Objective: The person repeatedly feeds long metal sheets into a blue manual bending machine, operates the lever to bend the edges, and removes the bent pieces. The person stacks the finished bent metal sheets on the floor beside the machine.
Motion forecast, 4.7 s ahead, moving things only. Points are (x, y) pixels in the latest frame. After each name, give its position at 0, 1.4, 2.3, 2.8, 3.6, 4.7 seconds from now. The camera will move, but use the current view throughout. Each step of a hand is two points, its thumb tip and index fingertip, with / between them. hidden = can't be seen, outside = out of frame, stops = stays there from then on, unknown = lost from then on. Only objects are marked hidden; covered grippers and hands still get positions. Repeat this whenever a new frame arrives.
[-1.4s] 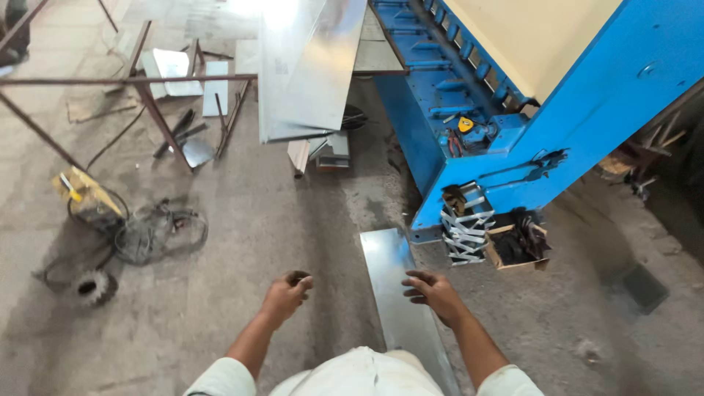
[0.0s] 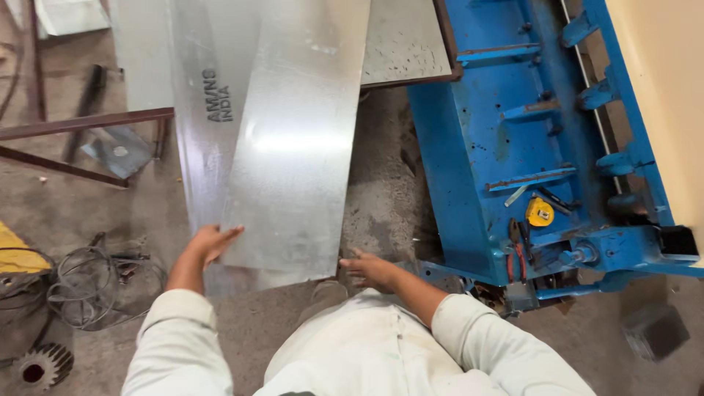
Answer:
long plain galvanized metal sheet: (303, 116) (584, 125) (578, 132) (585, 133) (586, 143) (559, 122)
left hand: (241, 227)/(224, 229) (502, 221)/(490, 226) (520, 211)/(509, 223) (537, 223)/(533, 224) (520, 223)/(508, 227) (515, 226)/(500, 235)
right hand: (343, 262)/(351, 248) (620, 274)/(618, 271) (603, 255)/(611, 261) (607, 255)/(614, 263) (607, 261)/(615, 269) (597, 259)/(609, 269)

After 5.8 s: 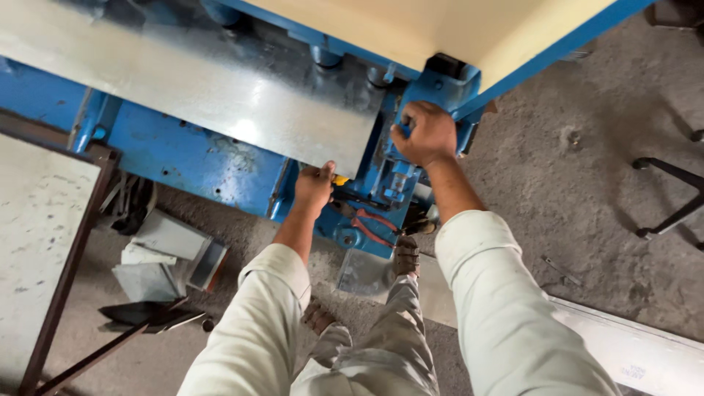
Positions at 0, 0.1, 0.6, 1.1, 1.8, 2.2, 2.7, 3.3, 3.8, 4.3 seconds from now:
long plain galvanized metal sheet: (192, 77) (197, 81) (211, 78) (210, 79) (210, 80) (238, 92) (246, 97) (246, 97) (253, 97) (266, 93)
yellow tape measure: (340, 179) (340, 179) (340, 179) (340, 179) (340, 179) (340, 179) (340, 179) (331, 193) stops
left hand: (333, 162)/(334, 178) (333, 162)/(332, 178) (334, 163)/(332, 182) (333, 162)/(336, 180) (341, 167)/(344, 178) (344, 165)/(343, 176) (355, 180)/(320, 162) (341, 204)/(314, 196) (324, 161)/(331, 168) (331, 148)/(340, 154)
right hand: (395, 127)/(409, 123) (394, 127)/(408, 123) (393, 132)/(411, 126) (395, 131)/(411, 126) (398, 128)/(413, 127) (404, 127)/(415, 126) (406, 127)/(417, 126) stops

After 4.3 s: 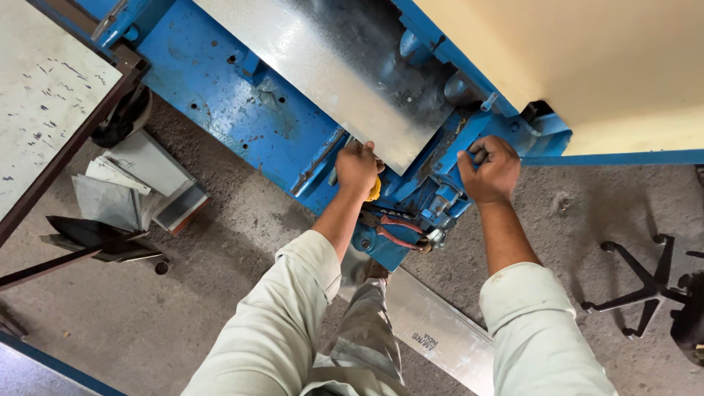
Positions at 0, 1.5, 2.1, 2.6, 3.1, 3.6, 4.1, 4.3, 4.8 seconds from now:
long plain galvanized metal sheet: (330, 61) (332, 73) (334, 74) (334, 71) (327, 69) (321, 63) (306, 55) (308, 53) (332, 61)
left hand: (370, 141)/(376, 150) (367, 144)/(373, 154) (368, 145)/(373, 155) (367, 145)/(373, 153) (366, 147)/(372, 153) (365, 145)/(371, 155) (361, 147)/(365, 151) (358, 146)/(362, 153) (364, 145)/(370, 152)

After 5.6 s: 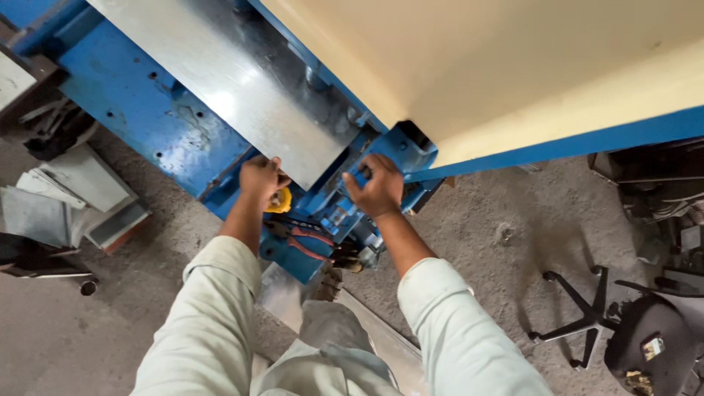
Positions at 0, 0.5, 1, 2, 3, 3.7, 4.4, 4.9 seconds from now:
long plain galvanized metal sheet: (236, 72) (236, 89) (242, 91) (265, 91) (254, 87) (214, 68) (109, 167) (97, 228)
left hand: (278, 158)/(282, 166) (275, 156)/(278, 167) (274, 154)/(278, 165) (279, 154)/(282, 164) (278, 153)/(281, 158) (288, 167)/(283, 164) (192, 328)/(194, 312) outside/(263, 395)
right hand: (344, 173)/(361, 172) (348, 173)/(359, 177) (348, 171)/(360, 179) (349, 170)/(359, 174) (349, 171)/(365, 178) (351, 166)/(366, 175) (311, 175)/(319, 180) (312, 281)/(313, 272)

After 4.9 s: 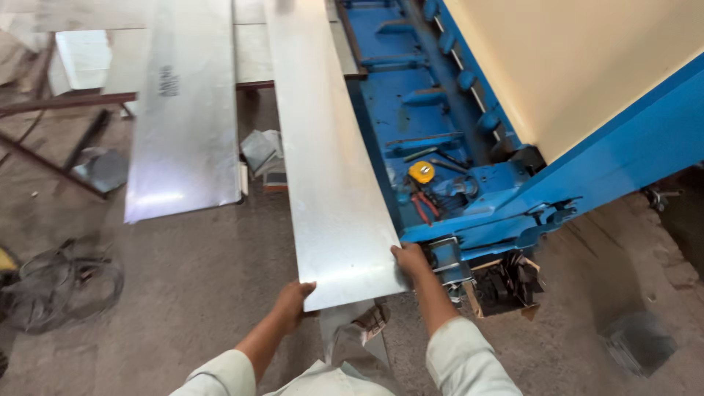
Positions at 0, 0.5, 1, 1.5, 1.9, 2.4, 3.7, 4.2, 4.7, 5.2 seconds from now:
long plain galvanized metal sheet: (322, 137) (322, 210) outside outside outside outside (390, 292) stops
left hand: (312, 279)/(316, 281) outside outside outside outside outside outside outside outside outside
right hand: (390, 245)/(392, 246) (424, 350)/(427, 347) outside outside outside outside outside outside outside outside

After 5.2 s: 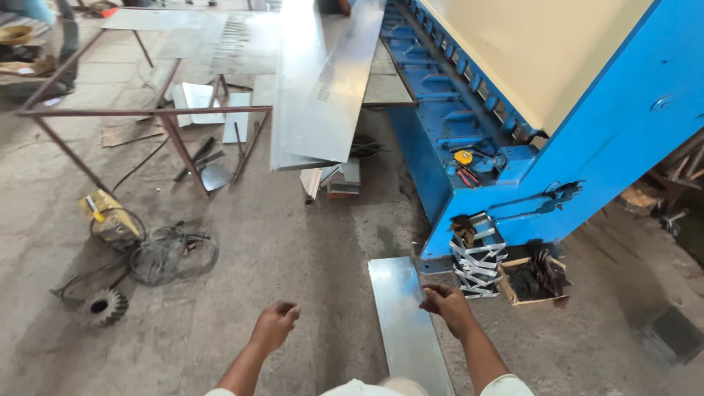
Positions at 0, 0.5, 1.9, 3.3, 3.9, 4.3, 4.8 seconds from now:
long metal sheet stamped AM/NS INDIA: (343, 72) (343, 72) (368, 51) (450, 84) (453, 91) (452, 86) (451, 78)
left hand: (297, 309)/(296, 308) (316, 213)/(312, 215) (347, 134)/(346, 144) (443, 152)/(439, 159) (442, 152)/(437, 159) (446, 153)/(440, 159) (437, 150)/(436, 154)
right hand: (426, 289)/(422, 288) (405, 199)/(402, 200) (412, 142)/(409, 147) (479, 145)/(483, 147) stops

